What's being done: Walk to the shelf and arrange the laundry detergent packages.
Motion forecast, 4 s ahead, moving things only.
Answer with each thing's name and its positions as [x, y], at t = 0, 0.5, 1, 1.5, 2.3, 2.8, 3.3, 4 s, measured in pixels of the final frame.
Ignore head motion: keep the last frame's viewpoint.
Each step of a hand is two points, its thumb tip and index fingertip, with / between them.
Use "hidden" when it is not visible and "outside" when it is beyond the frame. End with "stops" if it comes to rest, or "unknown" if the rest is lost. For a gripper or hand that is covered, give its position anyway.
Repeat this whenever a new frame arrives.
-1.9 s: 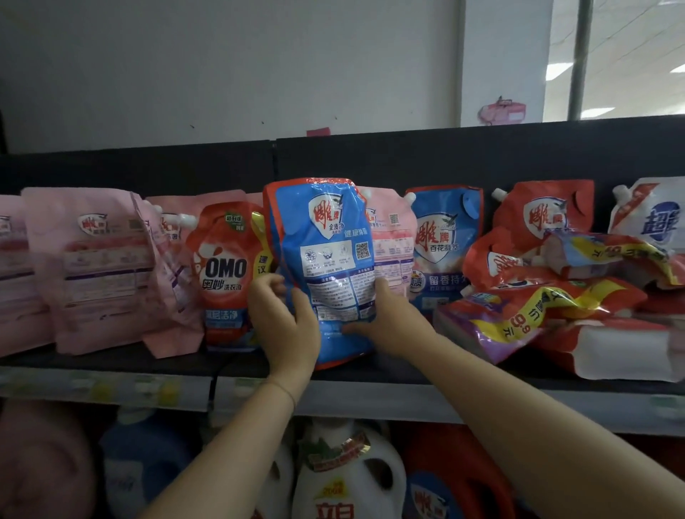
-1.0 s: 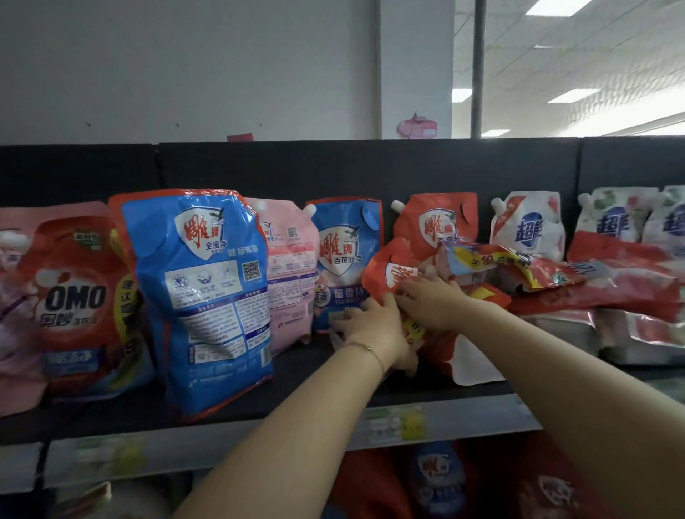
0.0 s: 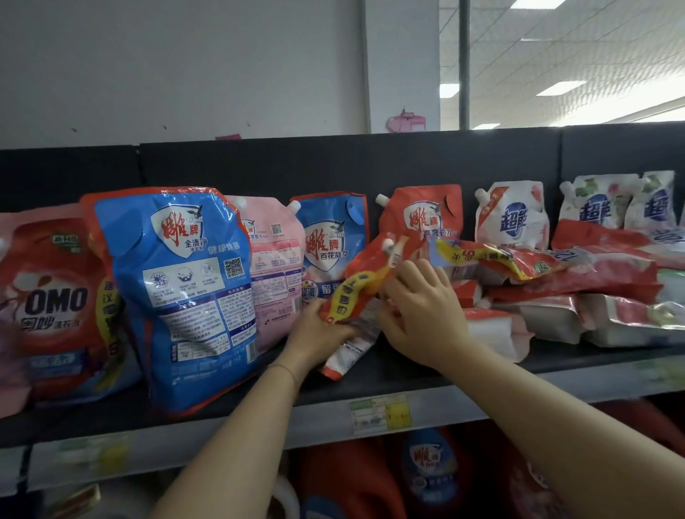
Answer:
red and yellow OMO detergent pouch: [359, 305] [337, 300] [284, 295] [292, 289] [300, 285] [298, 293] stops
red Diao detergent pouch: [412, 257] [412, 257] [412, 257] [412, 257] [412, 257] [388, 272] [381, 277] [377, 282]
left hand: [368, 331]/[350, 312] [337, 321]/[336, 314] [306, 345]/[266, 297] [301, 331]/[271, 278] [326, 352]/[314, 337] [367, 326]/[355, 315] [367, 328]/[359, 321] [370, 332]/[349, 323]
right hand: [384, 298]/[391, 297] [326, 309]/[345, 311] [271, 320]/[297, 303] [300, 311]/[303, 291] [331, 335]/[329, 318] [385, 286]/[383, 278] [382, 327]/[376, 268] [373, 303]/[359, 260]

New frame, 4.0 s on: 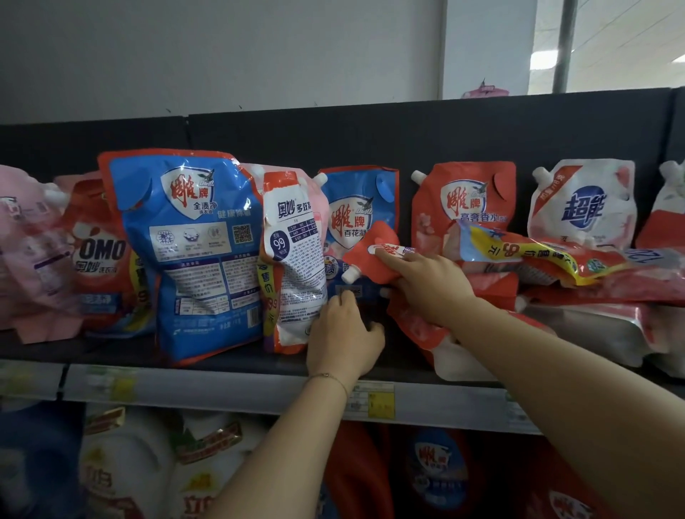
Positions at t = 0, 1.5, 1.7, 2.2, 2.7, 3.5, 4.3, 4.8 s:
red Diao detergent pouch: [401, 265] [352, 230] [358, 242] [365, 248] [362, 237] stops
red and yellow OMO detergent pouch: [546, 257] [546, 257] [546, 257] [531, 265] [484, 268] [511, 268] [485, 263] [421, 236]
left hand: [375, 315]/[355, 302] [407, 307]/[327, 253] [385, 320]/[337, 259] [376, 309]/[369, 292] [464, 276]/[472, 238] [497, 273]/[487, 250] [477, 226]/[466, 248] [444, 250]/[402, 227]
right hand: [386, 285]/[376, 239] [405, 181]/[388, 190] [397, 207]/[392, 209] [412, 270]/[414, 261] [493, 264]/[491, 264] [526, 259]/[529, 253] [514, 266]/[495, 230] [419, 216]/[412, 233]

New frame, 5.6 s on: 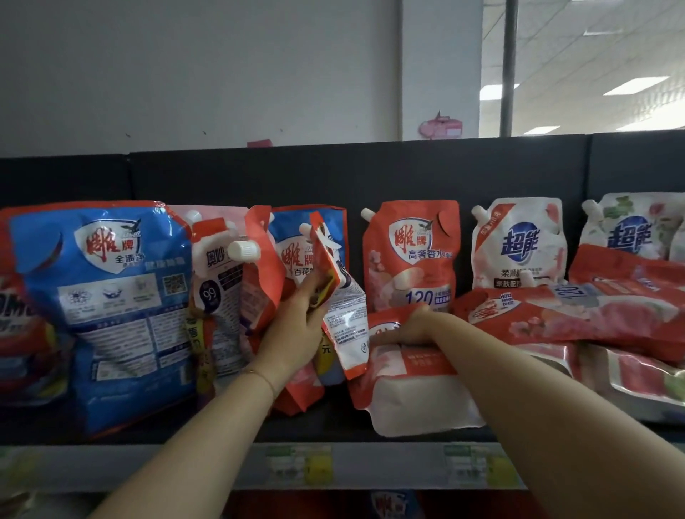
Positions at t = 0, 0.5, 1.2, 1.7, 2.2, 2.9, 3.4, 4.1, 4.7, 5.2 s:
red and yellow OMO detergent pouch: [337, 300] [328, 306] [346, 307] [349, 288] [353, 283] [360, 290] [369, 309] [369, 309] [369, 309] hidden
red Diao detergent pouch: [415, 375] [414, 371] [423, 307] [419, 313] [417, 321] [415, 303] [407, 306] [413, 293] stops
red Diao detergent pouch: [567, 316] [567, 316] [567, 316] [567, 316] [567, 316] [567, 316] [567, 316] [567, 316] [566, 320] [542, 327]
left hand: [330, 301]/[336, 276] [352, 342]/[325, 278] [361, 350]/[348, 280] [365, 279]/[356, 281] [378, 298]/[355, 271] [398, 319]/[379, 299] [424, 290]/[411, 274] [537, 355]/[544, 319] [502, 305]/[465, 303] [483, 305]/[474, 308]
right hand: [357, 339]/[416, 311] [364, 340]/[399, 327] [417, 257]/[457, 246] [411, 275]/[432, 248] [387, 307]/[418, 279] [415, 329]/[429, 304] [372, 362]/[408, 289] [527, 358]/[513, 341] [576, 295]/[566, 289] [504, 304]/[506, 299]

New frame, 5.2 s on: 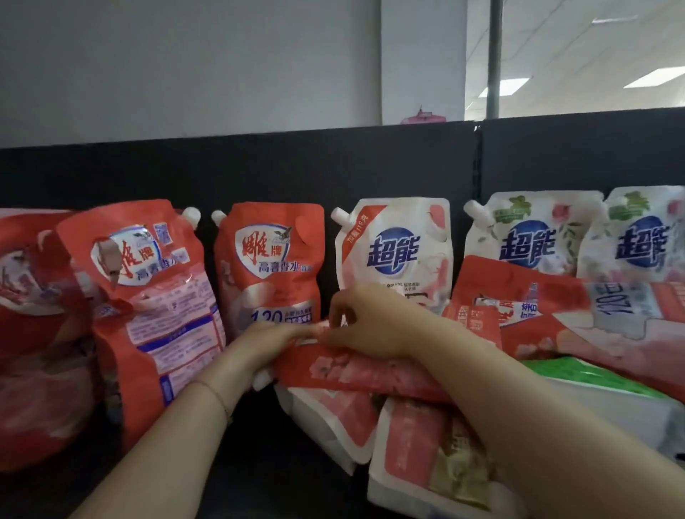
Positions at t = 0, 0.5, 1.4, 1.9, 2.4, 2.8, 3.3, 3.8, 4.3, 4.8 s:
red Diao detergent pouch: [375, 362] [374, 334] [390, 324] [388, 325] [398, 308] [394, 288] [354, 315] [316, 335] [321, 316] [337, 317]
white and pink Chaoneng detergent pouch: [332, 419] [332, 419] hidden hidden [310, 398] [291, 308] [283, 314] [268, 312] [265, 313] [264, 319]
left hand: [320, 331]/[316, 333] [281, 293]/[307, 284] unknown
right hand: [315, 333]/[334, 326] [314, 380]/[329, 274] [319, 349]/[330, 285] [310, 355]/[322, 287] [328, 326]/[341, 252] [341, 279]/[370, 222] [317, 269]/[344, 246] [309, 437]/[338, 308] [305, 374]/[362, 301] [325, 390]/[376, 386]

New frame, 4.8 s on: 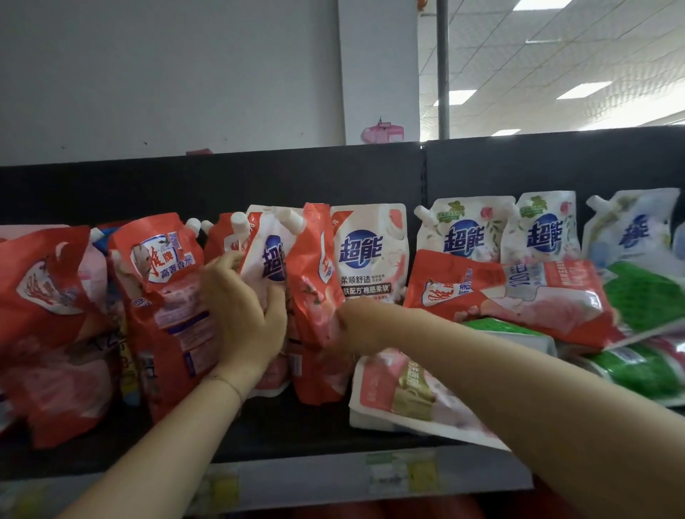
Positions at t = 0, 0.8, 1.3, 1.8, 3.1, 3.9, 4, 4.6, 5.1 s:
red Diao detergent pouch: [318, 305] [312, 287] stops
white and pink Chaoneng detergent pouch: [433, 401] [464, 398] [461, 365] [410, 310] [260, 313] [290, 317] stops
red Diao detergent pouch: [508, 297] [508, 297] [508, 297] [508, 297] [508, 297] [509, 299] [514, 300] [510, 296] [467, 302]
green and white floral detergent pouch: [508, 337] [508, 337] [508, 337] [508, 337] [508, 337] [490, 366] [493, 365] [474, 366] [431, 297]
left hand: [270, 283]/[244, 259] [554, 463]/[506, 393] [476, 348]/[460, 354] [344, 268]/[364, 295] [339, 318]/[346, 320] [432, 333]/[443, 344] [435, 335]/[451, 342] [402, 301]/[388, 309] [393, 279]/[402, 302]
right hand: [315, 354]/[353, 350] [437, 321]/[441, 317] [454, 269]/[457, 279] [434, 242]/[425, 231] [386, 351]/[389, 350] [453, 317]/[458, 302] [458, 306]/[469, 305] [495, 262]/[483, 276] [476, 268]/[468, 277]

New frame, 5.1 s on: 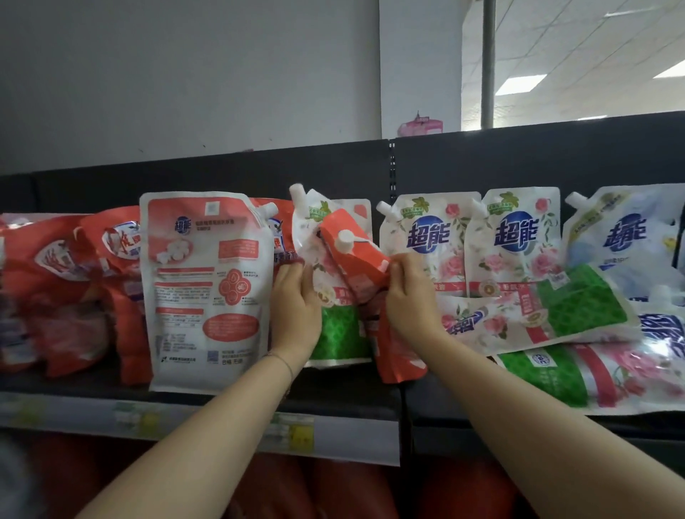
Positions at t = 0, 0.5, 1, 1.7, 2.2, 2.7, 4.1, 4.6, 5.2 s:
red Diao detergent pouch: [375, 291] [371, 294] [366, 289] [384, 291] [383, 269] stops
green and white floral detergent pouch: [330, 284] [317, 297] [318, 289] stops
green and white floral detergent pouch: [530, 312] [530, 312] [530, 312] [530, 312] [542, 316] [537, 319] [430, 290] [440, 283] [443, 290]
green and white floral detergent pouch: [599, 369] [599, 369] [599, 369] [599, 369] [599, 369] [599, 369] [599, 369] [599, 369] outside
left hand: [308, 266]/[312, 287] [355, 330]/[310, 283] [342, 339]/[303, 282] [327, 335]/[310, 310] [414, 352]/[409, 341] [466, 345]/[463, 343] [431, 356]/[420, 300] [449, 355]/[449, 346] outside/[625, 347]
right hand: [394, 261]/[387, 268] [366, 351]/[407, 285] [377, 332]/[384, 285] [386, 339]/[406, 303] [428, 337]/[438, 324] [474, 331]/[482, 329] [446, 277]/[449, 289] [458, 320]/[463, 322] [629, 316]/[628, 325]

